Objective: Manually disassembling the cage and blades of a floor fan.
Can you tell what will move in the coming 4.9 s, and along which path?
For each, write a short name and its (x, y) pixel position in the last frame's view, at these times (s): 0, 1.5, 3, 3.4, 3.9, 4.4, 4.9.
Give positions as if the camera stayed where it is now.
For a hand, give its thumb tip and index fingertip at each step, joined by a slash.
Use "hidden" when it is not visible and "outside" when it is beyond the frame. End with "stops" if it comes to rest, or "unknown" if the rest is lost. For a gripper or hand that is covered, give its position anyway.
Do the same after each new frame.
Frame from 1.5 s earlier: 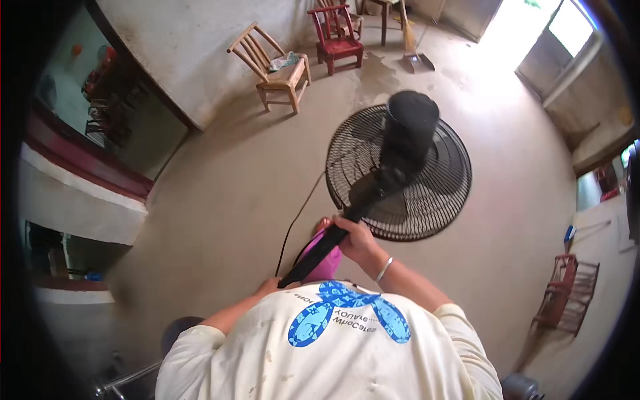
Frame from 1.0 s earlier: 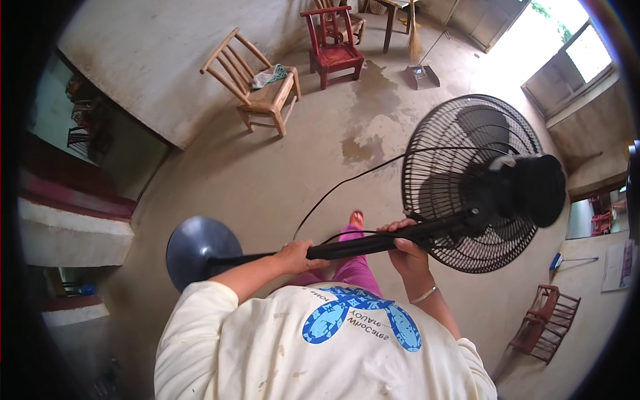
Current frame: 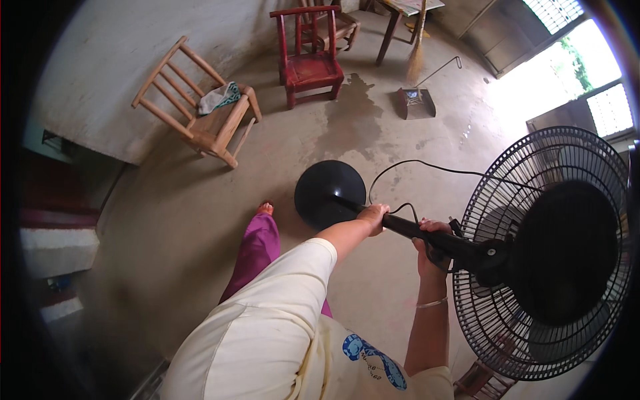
black pedestal fan: (520, 255) (408, 73) (398, 2) outside (425, 5) (437, 22) (465, 95)
left hand: (384, 230)/(386, 216) (279, 110)/(289, 120) (316, 26)/(350, 17) (320, 60)/(359, 27) (309, 52)/(350, 25) (355, 55)/(373, 54) (414, 126)/(412, 135)
right hand: (414, 240)/(431, 229) (406, 153)/(421, 137) (402, 195)/(415, 195) (334, 23)/outside (312, 33)/(400, 31) outside outside

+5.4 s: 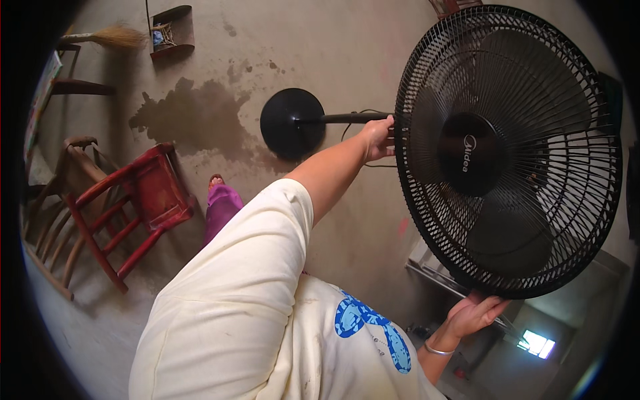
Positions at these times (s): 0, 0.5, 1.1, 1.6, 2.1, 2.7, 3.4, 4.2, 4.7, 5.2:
black pedestal fan: (490, 155) (487, 162) (486, 168) (488, 148) (507, 139) (504, 128) (519, 99) (544, 103) (514, 154) (509, 169)
left hand: (394, 119)/(408, 126) (390, 116)/(401, 124) (379, 89)/(393, 112) (403, 38)/(390, 52) (438, 40)/(437, 37) (449, 36)/(448, 31) (509, 24)/(508, 25) (514, 19)/(511, 26) (508, 24)/(506, 16) (500, 1)/outside
right hand: (501, 299)/(511, 283) (501, 302)/(510, 286) (491, 293)/(509, 287) (477, 291)/(489, 285) (531, 289)/(537, 289) (541, 289)/(543, 292) (601, 234)/(598, 230) (603, 219)/(605, 217) (482, 299)/(481, 289) (466, 273)/(466, 274)

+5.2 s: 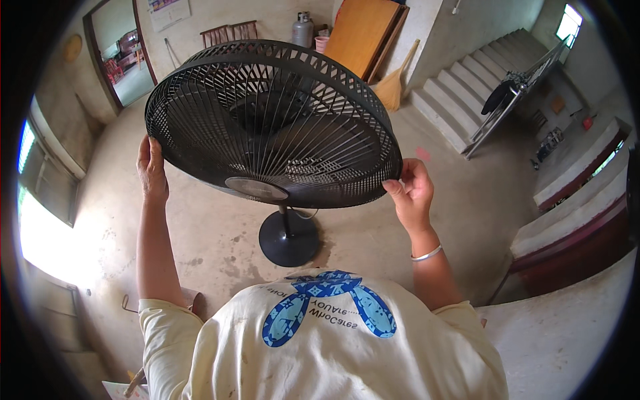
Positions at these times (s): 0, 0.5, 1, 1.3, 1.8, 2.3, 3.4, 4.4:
black pedestal fan: (275, 135) (272, 122) (258, 125) (261, 122) (254, 123) (283, 122) (297, 130) (300, 132)
left hand: (152, 138)/(157, 129) (154, 123)/(159, 122) (157, 125)/(161, 122) (162, 111)/(166, 113) (161, 113)/(166, 115) (225, 189)/(243, 185) (242, 187)/(257, 187) (269, 206)/(277, 199)
right hand: (384, 181)/(398, 171) (395, 140)/(403, 137) (402, 147)/(410, 136) (409, 126)/(411, 120) (412, 120)/(411, 110) (435, 139)/(419, 128) (358, 204)/(365, 191) (351, 213)/(350, 203)

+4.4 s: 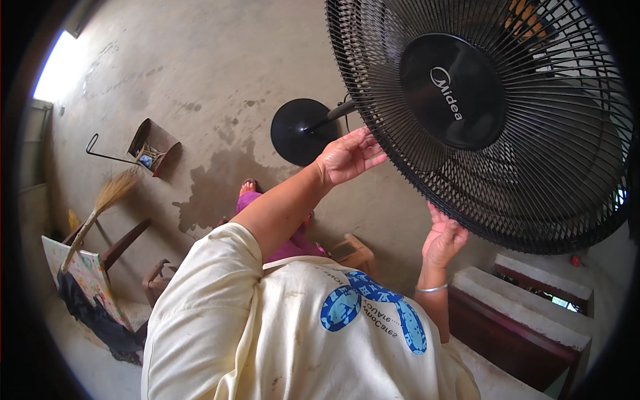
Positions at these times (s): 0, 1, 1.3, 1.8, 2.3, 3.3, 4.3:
black pedestal fan: (470, 100) (480, 81) (483, 77) (477, 75) (474, 69) (479, 75) (549, 225)
left hand: (363, 128)/(378, 128) (366, 125)/(388, 127) (368, 125)/(387, 123) (361, 121)/(369, 132) (325, 65)/(351, 74) (325, 46)/(352, 73) (546, 264)/(564, 251)
right hand: (455, 222)/(452, 202) (463, 219)/(457, 196) (460, 222)/(456, 198) (453, 217)/(457, 205) (525, 240)/(546, 229) (552, 231)/(546, 227) (487, 245)/(503, 240)

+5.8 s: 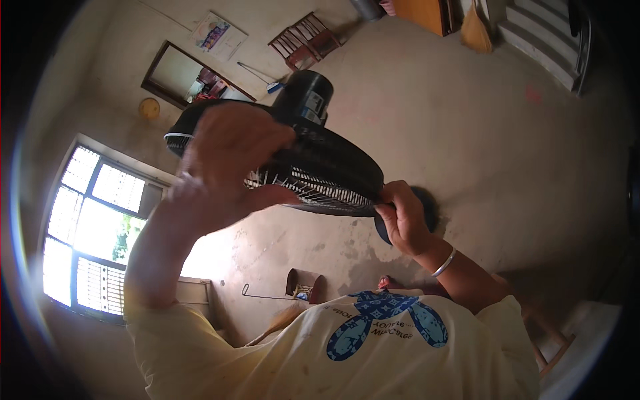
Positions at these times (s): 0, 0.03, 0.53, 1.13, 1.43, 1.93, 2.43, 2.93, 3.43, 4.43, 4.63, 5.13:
black pedestal fan: (305, 160) (301, 158) (246, 161) (255, 146) (257, 141) (288, 142) (267, 156) (273, 169) (284, 177) (265, 180) (255, 172) (235, 155)
left hand: (286, 185)/(273, 133) (269, 179)/(251, 120) (191, 153)/(183, 124) (203, 150)/(205, 134) (199, 154)/(204, 144) (209, 161)/(211, 147) (214, 162)/(215, 153) (214, 178)/(210, 139) (230, 142)/(244, 135) (196, 109)/(208, 103) (181, 115)/(189, 124) (175, 117)/(187, 134)
right hand: (377, 205)/(384, 196) (378, 202)/(384, 195) (330, 212)/(362, 161) (384, 215)/(392, 204) (388, 213)/(413, 191) (408, 231)/(426, 205) (346, 214)/(351, 196) (351, 210)/(355, 194) (336, 231)/(343, 211) (175, 213)/(230, 190) (177, 179)/(213, 162) (186, 153)/(211, 141)

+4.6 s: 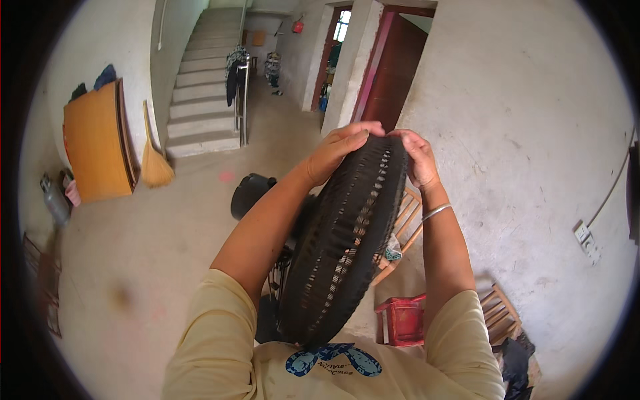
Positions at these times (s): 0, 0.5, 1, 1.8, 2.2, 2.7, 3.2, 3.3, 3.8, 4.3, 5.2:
black pedestal fan: (338, 240) (334, 228) (325, 225) (342, 232) (335, 238) (324, 235) (322, 224) (329, 225) (338, 227) (336, 229) (333, 236)
left hand: (364, 134)/(379, 130) (369, 131)/(382, 136) (348, 122)/(366, 127) (355, 131)/(370, 129) (357, 131)/(372, 133) (335, 125)/(353, 126) (336, 121)/(352, 114) (348, 131)/(370, 121) (370, 168)/(386, 135) (365, 139)/(370, 127) (361, 152)/(368, 139)
right hand: (408, 134)/(393, 134) (395, 135)/(385, 132) (376, 122)/(370, 122) (395, 179)/(387, 155) (383, 189)/(376, 162) (352, 160)/(356, 145) (347, 166)/(353, 93) (354, 164)/(363, 76) (394, 139)/(390, 120) (378, 169)/(390, 143) (369, 188)/(396, 153)

